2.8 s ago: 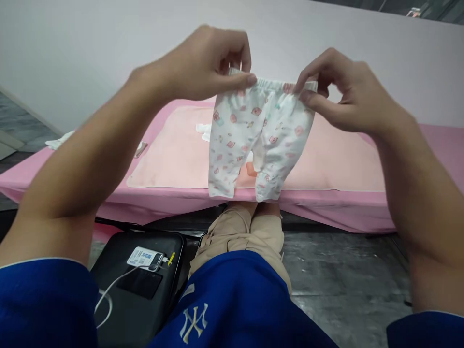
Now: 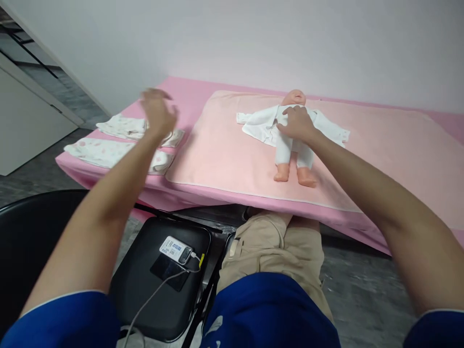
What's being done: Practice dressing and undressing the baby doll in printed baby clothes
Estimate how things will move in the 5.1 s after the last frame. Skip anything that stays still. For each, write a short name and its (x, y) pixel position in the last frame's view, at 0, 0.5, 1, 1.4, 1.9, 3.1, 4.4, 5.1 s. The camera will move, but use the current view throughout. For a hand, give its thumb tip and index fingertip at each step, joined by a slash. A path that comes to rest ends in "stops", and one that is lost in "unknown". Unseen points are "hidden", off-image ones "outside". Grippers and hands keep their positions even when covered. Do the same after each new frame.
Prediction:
baby doll with white body: (295, 133) (289, 136) (295, 131) (298, 130) (297, 125) (287, 129) (359, 128) (439, 158)
pink-print baby shirt: (267, 126) (268, 130) (274, 131) (279, 131) (315, 137) (311, 140) (302, 131) (302, 131)
left hand: (189, 103)/(170, 102) (269, 120)/(267, 113) (260, 119)/(263, 115) (269, 116)/(265, 111) (287, 105)/(284, 95) (311, 116)/(306, 107) (318, 118)/(310, 111) (386, 141)/(378, 138)
right hand: (276, 126)/(282, 116) (272, 122)/(275, 111) (282, 112)/(288, 98) (294, 108)/(296, 99) (312, 121)/(309, 115) (328, 134)/(325, 127) (394, 115)/(399, 116) (460, 138)/outside

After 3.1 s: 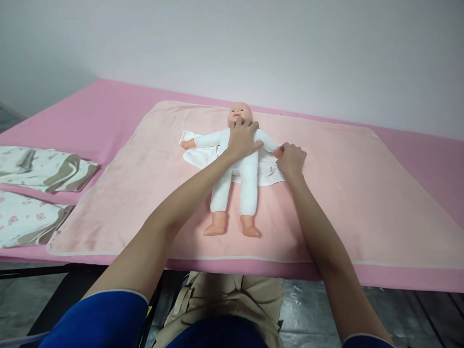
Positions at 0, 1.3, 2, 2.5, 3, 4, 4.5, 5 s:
baby doll with white body: (238, 157) (310, 159) (384, 185) (388, 185) stops
pink-print baby shirt: (265, 168) (250, 163) (250, 163) (249, 159) (245, 161) (237, 229) (240, 219) (260, 265)
left hand: (264, 141)/(259, 130) (268, 147)/(261, 136) (339, 167)/(332, 162) (208, 156)/(197, 150) (222, 138)/(222, 137) (196, 248)/(203, 234) (227, 180)/(215, 172) (245, 172)/(232, 166)
right hand: (284, 159)/(281, 150) (344, 143)/(348, 144) (401, 164)/(411, 162) (305, 179)/(310, 182) (285, 151)/(286, 153) (279, 266)/(272, 246) (263, 187)/(276, 185) (303, 198)/(312, 191)

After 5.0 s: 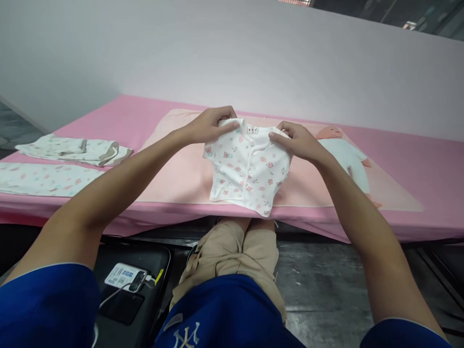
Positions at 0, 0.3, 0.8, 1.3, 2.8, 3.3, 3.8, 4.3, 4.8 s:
pink-print baby shirt: (248, 166) (260, 154) (278, 156) (267, 141) (59, 175) (73, 175) stops
green-print baby shirt: (78, 148) (78, 148) (78, 148) (78, 148) (78, 148) (158, 158) (263, 172) (270, 147) (244, 151)
left hand: (238, 124)/(231, 127) (261, 96)/(246, 103) (359, 69)/(336, 15) (333, 65)/(374, 21) (58, 170)/(53, 167) unknown
right hand: (267, 134)/(276, 139) (287, 112)/(294, 94) unknown

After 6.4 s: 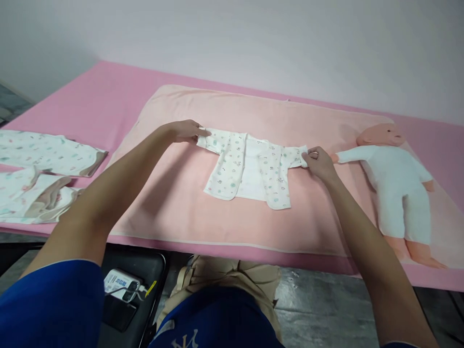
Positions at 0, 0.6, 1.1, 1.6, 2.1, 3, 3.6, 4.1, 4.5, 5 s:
green-print baby shirt: (251, 168) (253, 169) (253, 167) (256, 167) (255, 167) (259, 170) (249, 170) (243, 170) (242, 165) (240, 166)
left hand: (212, 136)/(206, 137) (237, 156)/(247, 150) (235, 149)/(237, 147) unknown
right hand: (303, 155)/(308, 156) (229, 189)/(239, 194) (229, 191)/(238, 188) (252, 188)/(260, 192) (250, 190)/(258, 197) (222, 177)/(224, 182) (203, 208)/(194, 189) (268, 201)/(273, 204) (254, 191)/(262, 191) (263, 190)/(266, 195)

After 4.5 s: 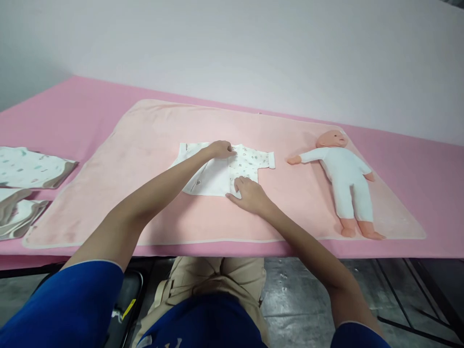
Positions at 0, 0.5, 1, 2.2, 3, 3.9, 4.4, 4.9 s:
baby doll with white body: (345, 172) (345, 172) (345, 172) (345, 173) (230, 168) (234, 168) (240, 168) (234, 171)
left hand: (235, 154)/(229, 154) (239, 156)/(232, 156) (254, 163)/(257, 154) (312, 156)/(312, 156) (206, 151)/(203, 147) (209, 165)/(207, 163) (204, 147)/(201, 151) (197, 142)/(195, 144)
right hand: (229, 190)/(236, 190) (237, 189)/(240, 193) (272, 200)/(269, 186) (359, 166)/(356, 167) (264, 156)/(270, 153) (207, 143)/(215, 144) (224, 142)/(231, 145) (209, 150)/(216, 145)

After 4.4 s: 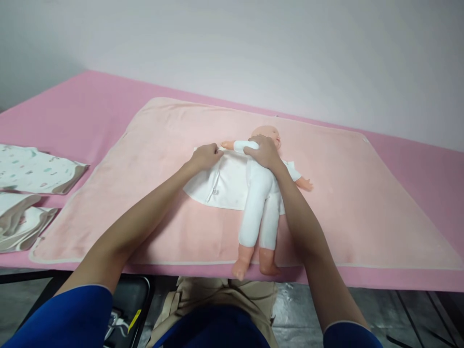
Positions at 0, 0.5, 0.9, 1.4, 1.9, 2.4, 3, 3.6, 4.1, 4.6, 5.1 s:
baby doll with white body: (264, 182) (256, 183) (254, 183) (252, 177) (242, 177) (239, 182) (237, 182) (237, 182) (241, 184) (241, 180) (241, 180)
green-print baby shirt: (229, 181) (225, 178) (222, 176) (222, 176) (214, 176) (210, 161) (269, 182) (266, 181) (265, 179) (223, 164) (244, 166)
left hand: (221, 153)/(217, 157) (214, 148)/(212, 149) (218, 145)/(215, 146) (220, 142)/(218, 145) (230, 146)/(228, 141) (284, 173)/(276, 163) (278, 169)/(268, 166) (278, 173)/(274, 167) (265, 149)/(271, 150) (198, 170)/(191, 174) (213, 195)/(210, 188)
right hand: (244, 150)/(252, 153) (227, 157)/(234, 152) (222, 153)/(228, 148) (273, 168)/(272, 155) (268, 166)/(272, 160) (266, 180)/(266, 186) (293, 164)/(294, 170) (296, 164)/(296, 169) (269, 170)/(271, 172) (280, 188)/(287, 194) (264, 209)/(267, 206)

